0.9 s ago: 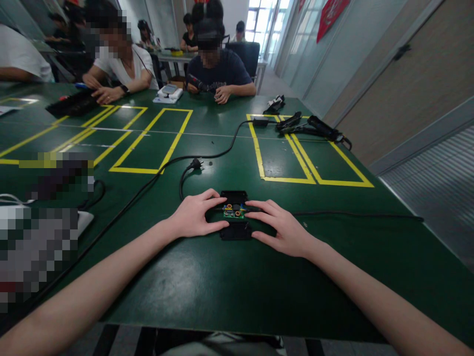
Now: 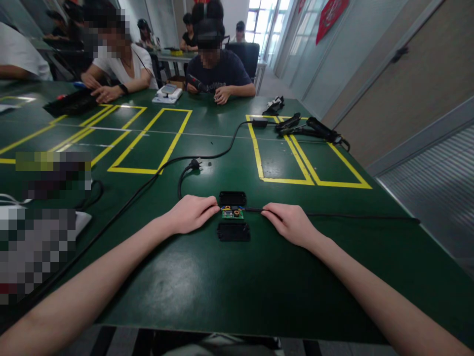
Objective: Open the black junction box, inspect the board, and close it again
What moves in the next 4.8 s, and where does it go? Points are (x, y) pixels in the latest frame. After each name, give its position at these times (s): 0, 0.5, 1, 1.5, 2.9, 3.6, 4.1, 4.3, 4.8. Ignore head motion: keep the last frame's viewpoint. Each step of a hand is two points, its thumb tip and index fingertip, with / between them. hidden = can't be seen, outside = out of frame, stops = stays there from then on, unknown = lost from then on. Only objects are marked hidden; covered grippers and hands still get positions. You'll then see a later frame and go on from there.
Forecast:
green circuit board with attached black power cord: (233, 213) (235, 216) (234, 227) (233, 230) (234, 231) (235, 232) (236, 228) (235, 221) (235, 220)
left hand: (218, 208)/(212, 214) (219, 206)/(209, 216) (220, 222)/(210, 227) (218, 226)/(210, 229) (217, 230)/(211, 235) (216, 230)/(208, 234) (217, 226)/(211, 230) (217, 219)/(214, 221) (216, 216)/(228, 208)
right hand: (261, 213)/(260, 217) (264, 213)/(270, 227) (261, 222)/(267, 233) (258, 226)/(264, 235) (256, 233)/(253, 234) (250, 242)/(251, 238) (249, 236)/(250, 233) (248, 228)/(249, 225) (248, 230)/(237, 210)

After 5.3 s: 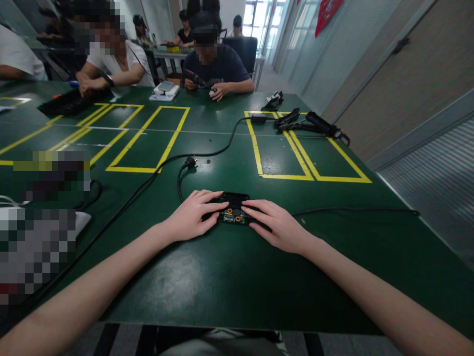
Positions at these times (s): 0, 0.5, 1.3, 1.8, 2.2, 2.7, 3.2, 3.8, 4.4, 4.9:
black junction box lid: (235, 199) (235, 198) (236, 198) (236, 201) (236, 205) (235, 205) (236, 208) (238, 216) stops
left hand: (217, 214)/(230, 206) (217, 213)/(227, 207) (218, 213)/(228, 208) (218, 213)/(226, 210) (218, 213)/(216, 218) (216, 214)/(223, 196) (218, 214)/(231, 202) (218, 215)/(232, 211) (222, 224)/(228, 215) (230, 225)/(228, 216)
right hand: (251, 224)/(238, 212) (252, 225)/(238, 212) (252, 226)/(239, 213) (253, 226)/(237, 217) (257, 228)/(241, 219) (258, 227)/(245, 221) (260, 225)/(253, 217) (257, 218)/(262, 214) (252, 227)/(244, 217) (246, 228)/(239, 217)

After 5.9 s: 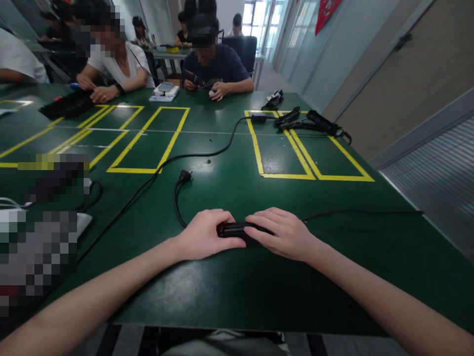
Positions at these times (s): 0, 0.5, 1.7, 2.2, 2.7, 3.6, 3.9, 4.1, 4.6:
green circuit board with attached black power cord: hidden hidden hidden hidden (344, 175) (360, 171) (350, 173) (315, 176) (250, 227)
black junction box lid: (236, 227) (245, 227) (355, 160) (363, 165) (357, 167) (372, 171) (344, 180) (322, 187) (247, 210)
black junction box base: (236, 234) (246, 235) (350, 166) (359, 170) (343, 180) (341, 175) (335, 175) (305, 180) (251, 245)
left hand: (247, 242)/(231, 235) (246, 240)/(229, 233) (235, 240)/(244, 226) (236, 240)/(244, 226) (236, 239)/(245, 227) (235, 239)/(244, 226) (236, 239)/(244, 226) (236, 240)/(244, 227) (237, 233)/(241, 221)
right hand: (254, 237)/(243, 230) (250, 240)/(244, 225) (337, 165)/(349, 159) (349, 169)/(355, 172) (361, 171)/(361, 173) (356, 171)/(363, 168) (337, 174)/(344, 170) (307, 180)/(312, 171) (252, 235)/(241, 221)

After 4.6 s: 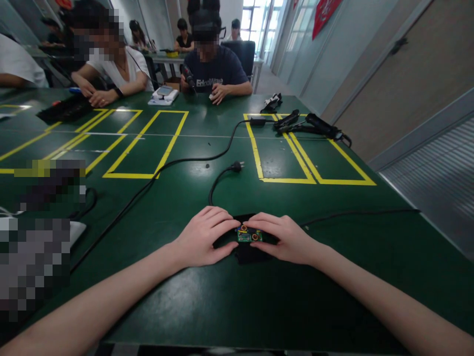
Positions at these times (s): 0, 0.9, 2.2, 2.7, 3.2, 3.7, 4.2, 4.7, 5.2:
green circuit board with attached black power cord: (250, 234) (249, 231) (247, 236) (245, 237) (245, 237) (245, 238) (244, 238) (244, 237) (241, 226)
left hand: (236, 241)/(241, 228) (239, 249)/(241, 216) (242, 242)/(243, 228) (236, 242)/(242, 229) (237, 243)/(241, 230) (234, 245)/(240, 230) (236, 246)/(240, 230) (237, 243)/(240, 231) (234, 233)/(237, 221)
right hand: (252, 243)/(241, 228) (250, 236)/(240, 227) (249, 243)/(240, 231) (248, 243)/(240, 232) (247, 244)/(240, 231) (247, 244)/(240, 232) (248, 243)/(241, 232) (248, 245)/(242, 237) (250, 233)/(237, 221)

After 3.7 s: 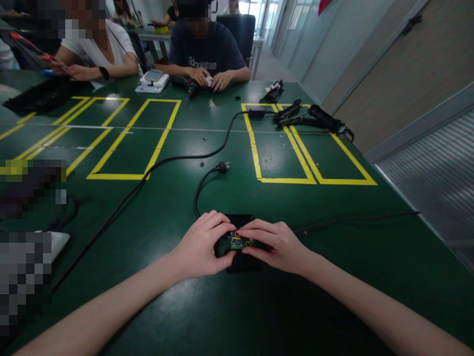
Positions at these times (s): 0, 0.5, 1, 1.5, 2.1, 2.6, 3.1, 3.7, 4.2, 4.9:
green circuit board with attached black power cord: (241, 242) (241, 243) (241, 242) (238, 230) (236, 220) (234, 216) (234, 237) stops
left hand: (230, 249)/(236, 234) (232, 250)/(236, 234) (233, 248)/(237, 235) (230, 237)/(233, 224) (227, 230)/(231, 211) (212, 218)/(209, 217) (211, 219)/(194, 235) (213, 221)/(199, 234) (215, 223)/(201, 235) (225, 236)/(226, 205)
right hand: (243, 250)/(236, 238) (245, 249)/(237, 238) (244, 251)/(239, 242) (247, 238)/(233, 225) (257, 222)/(253, 221) (257, 215)/(261, 221) (260, 229)/(268, 240) (258, 231)/(269, 238) (258, 233)/(253, 233) (254, 224)/(246, 210)

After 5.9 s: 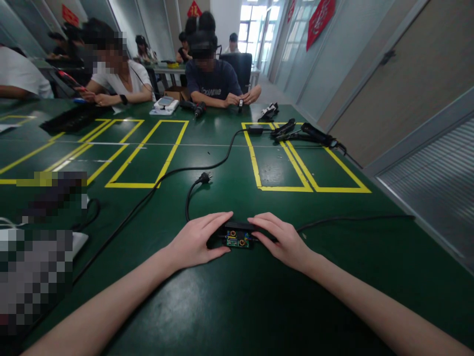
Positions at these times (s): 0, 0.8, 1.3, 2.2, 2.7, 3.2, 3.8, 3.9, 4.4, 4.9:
black junction box lid: (240, 225) (241, 237) (243, 238) (241, 235) (239, 230) (236, 230) (243, 229) (244, 229) (305, 176) (352, 171)
black junction box base: (238, 246) (239, 246) (242, 247) (241, 244) (239, 239) (236, 239) (243, 236) (244, 236) (301, 181) (348, 176)
left hand: (226, 247)/(234, 214) (232, 250)/(235, 233) (235, 258)/(238, 233) (238, 243)/(236, 229) (242, 246)/(240, 223) (244, 242)/(232, 227) (240, 240)/(233, 231) (239, 238)/(234, 231) (227, 232)/(241, 216) (231, 237)/(242, 230)
right hand: (256, 232)/(245, 223) (252, 250)/(243, 236) (251, 250)/(245, 241) (242, 246)/(238, 228) (245, 239)/(239, 224) (241, 247)/(232, 221) (248, 236)/(227, 232) (252, 233)/(229, 234) (305, 185)/(302, 162) (341, 175)/(348, 168)

